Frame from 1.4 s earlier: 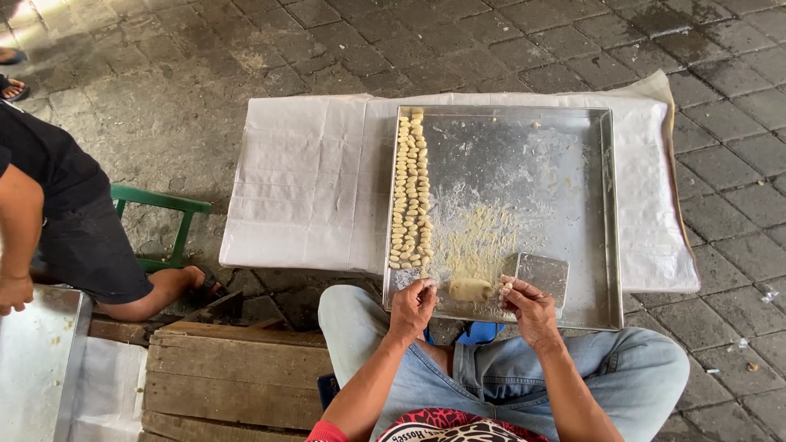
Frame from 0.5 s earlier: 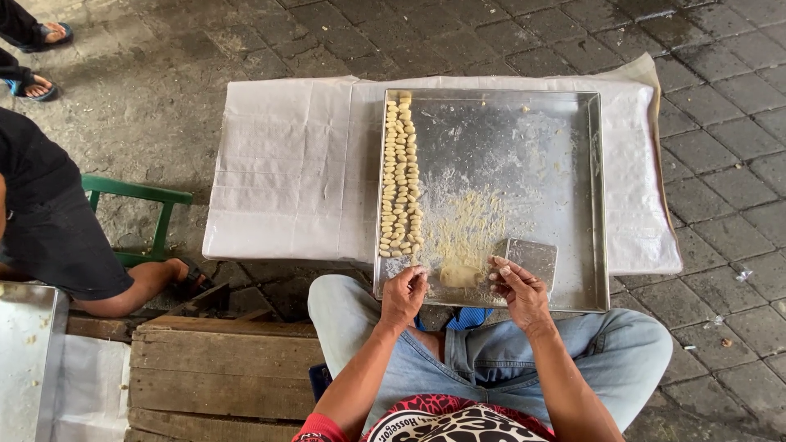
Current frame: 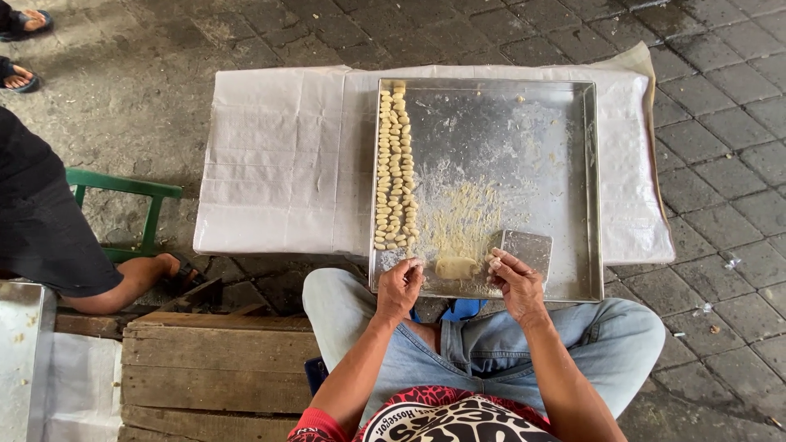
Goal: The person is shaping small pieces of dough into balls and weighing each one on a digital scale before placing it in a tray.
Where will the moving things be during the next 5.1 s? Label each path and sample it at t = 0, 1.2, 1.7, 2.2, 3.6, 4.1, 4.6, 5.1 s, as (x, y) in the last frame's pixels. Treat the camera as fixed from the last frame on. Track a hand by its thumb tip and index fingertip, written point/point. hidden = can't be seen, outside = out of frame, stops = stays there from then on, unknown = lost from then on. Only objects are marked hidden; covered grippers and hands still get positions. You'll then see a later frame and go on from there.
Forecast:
large lump of dough: (456, 266) (456, 266) (447, 256) (448, 254) (453, 249) (453, 249) (452, 265) (450, 259)
left hand: (419, 267)/(421, 261) (416, 261)/(418, 254) (414, 256)/(417, 248) (416, 255)/(416, 248) (419, 258)/(420, 251) (406, 258)/(408, 248) (426, 264)/(430, 267) (437, 270)/(428, 279)
right hand: (495, 263)/(497, 251) (432, 199)/(427, 185) (473, 256)/(474, 242) (465, 257)/(470, 248) (511, 243)/(512, 239) (500, 237)/(498, 237) (446, 271)/(449, 255) (447, 278)/(451, 271)

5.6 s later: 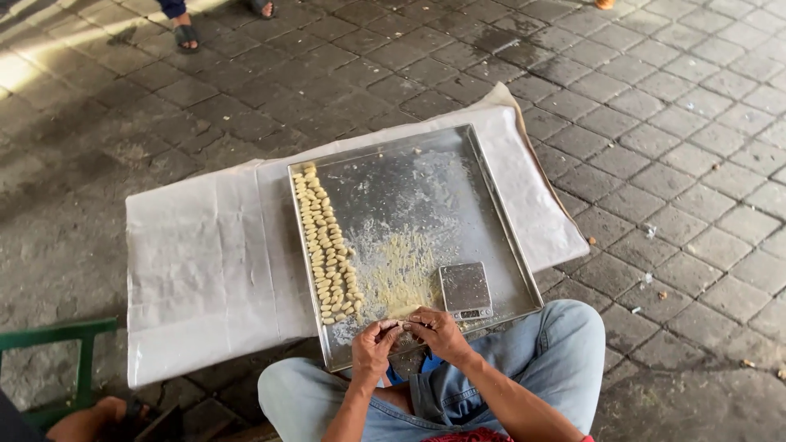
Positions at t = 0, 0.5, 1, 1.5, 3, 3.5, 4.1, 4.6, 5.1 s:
small dough piece: (404, 325) (399, 321) (396, 322) hidden (435, 294) stops
left hand: (400, 332)/(397, 331) (399, 332)/(392, 323) (396, 327)/(394, 333) (386, 322)/(389, 329) (371, 318)/(369, 324) stops
right hand: (408, 328)/(408, 328) (404, 327)/(406, 323) (403, 336)/(396, 324) (417, 308)/(415, 305) (438, 292)/(432, 287) (434, 299)/(434, 290) (437, 297)/(437, 295) (439, 294)/(437, 289) (439, 291)/(437, 292)

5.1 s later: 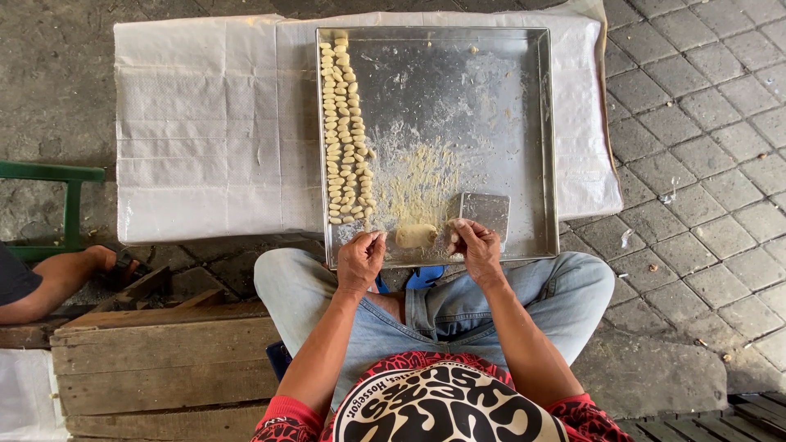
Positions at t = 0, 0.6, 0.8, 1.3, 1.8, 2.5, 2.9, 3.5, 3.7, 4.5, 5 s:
small dough piece: (454, 225) (452, 226) (453, 226) (454, 227) (454, 228) (459, 222) (458, 224) (454, 223) (457, 227) (442, 216) (407, 188)
right hand: (459, 222)/(455, 222) (452, 228)/(453, 220) (455, 226)/(454, 223) (454, 229)/(455, 226) (455, 228)/(457, 224) (458, 224)/(457, 217) (460, 225)/(461, 215) (460, 226)/(460, 214) (457, 232)/(463, 218) (436, 221)/(444, 211) (409, 193)/(409, 185)

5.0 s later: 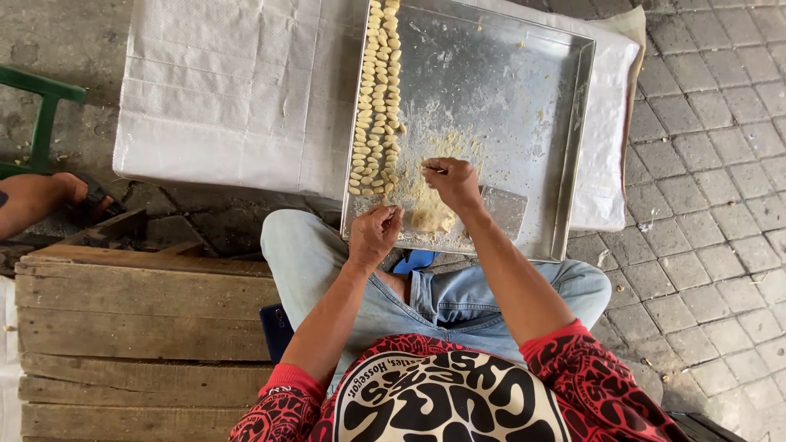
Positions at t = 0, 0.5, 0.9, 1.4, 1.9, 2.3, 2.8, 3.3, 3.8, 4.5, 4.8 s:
small dough piece: hidden hidden hidden hidden hidden hidden (458, 222) (491, 208) stops
left hand: (401, 211)/(399, 213) (402, 213)/(401, 212) (405, 213)/(401, 214) (403, 212)/(401, 215) (405, 214)/(402, 215) (405, 215)/(401, 216) (405, 216)/(401, 215) (403, 215)/(401, 213) (417, 227)/(424, 208) (425, 218)/(417, 203) (424, 217)/(417, 202)
right hand: (428, 173)/(428, 164) (437, 157)/(433, 148) (457, 224)/(458, 214) (447, 220)/(452, 212) (445, 226)/(448, 222) (449, 226)/(450, 218) (462, 225)/(460, 219) (496, 217)/(500, 210) (431, 240)/(440, 240) (432, 234)/(444, 229) (440, 226)/(448, 222)

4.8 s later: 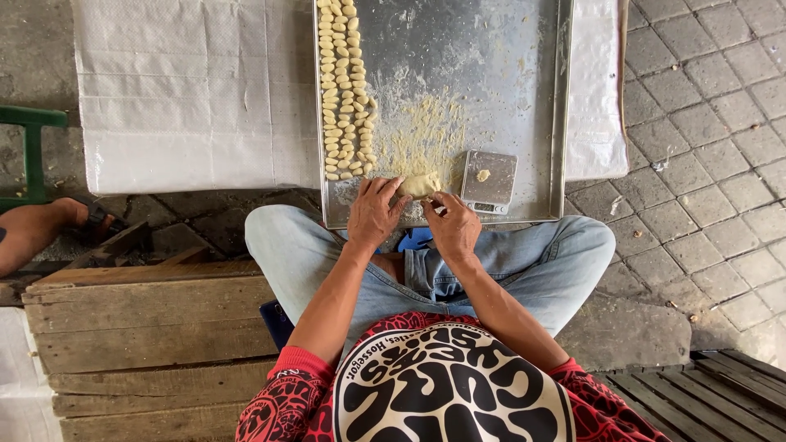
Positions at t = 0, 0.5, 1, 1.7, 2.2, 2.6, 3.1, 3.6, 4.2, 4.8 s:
small dough piece: (483, 174) (483, 174) (483, 174) (483, 174) (483, 174) (483, 171) (459, 178) (408, 199) (413, 201) (426, 194)
left hand: (408, 194)/(400, 180) (409, 191)/(397, 178) (400, 185)/(391, 174) (409, 200)/(409, 202) (408, 203)/(396, 201) (408, 197)/(399, 193) (406, 199)/(402, 192) (407, 202)/(403, 188) (410, 203)/(417, 191) (406, 200)/(404, 181)
right hand: (426, 202)/(434, 196) (427, 201)/(431, 198) (412, 209)/(422, 209) (421, 204)/(423, 205) (424, 211)/(429, 208) (478, 176)/(489, 164) (459, 179)/(461, 176) (411, 198)/(414, 201) (412, 202)/(414, 199) (424, 194)/(425, 188)

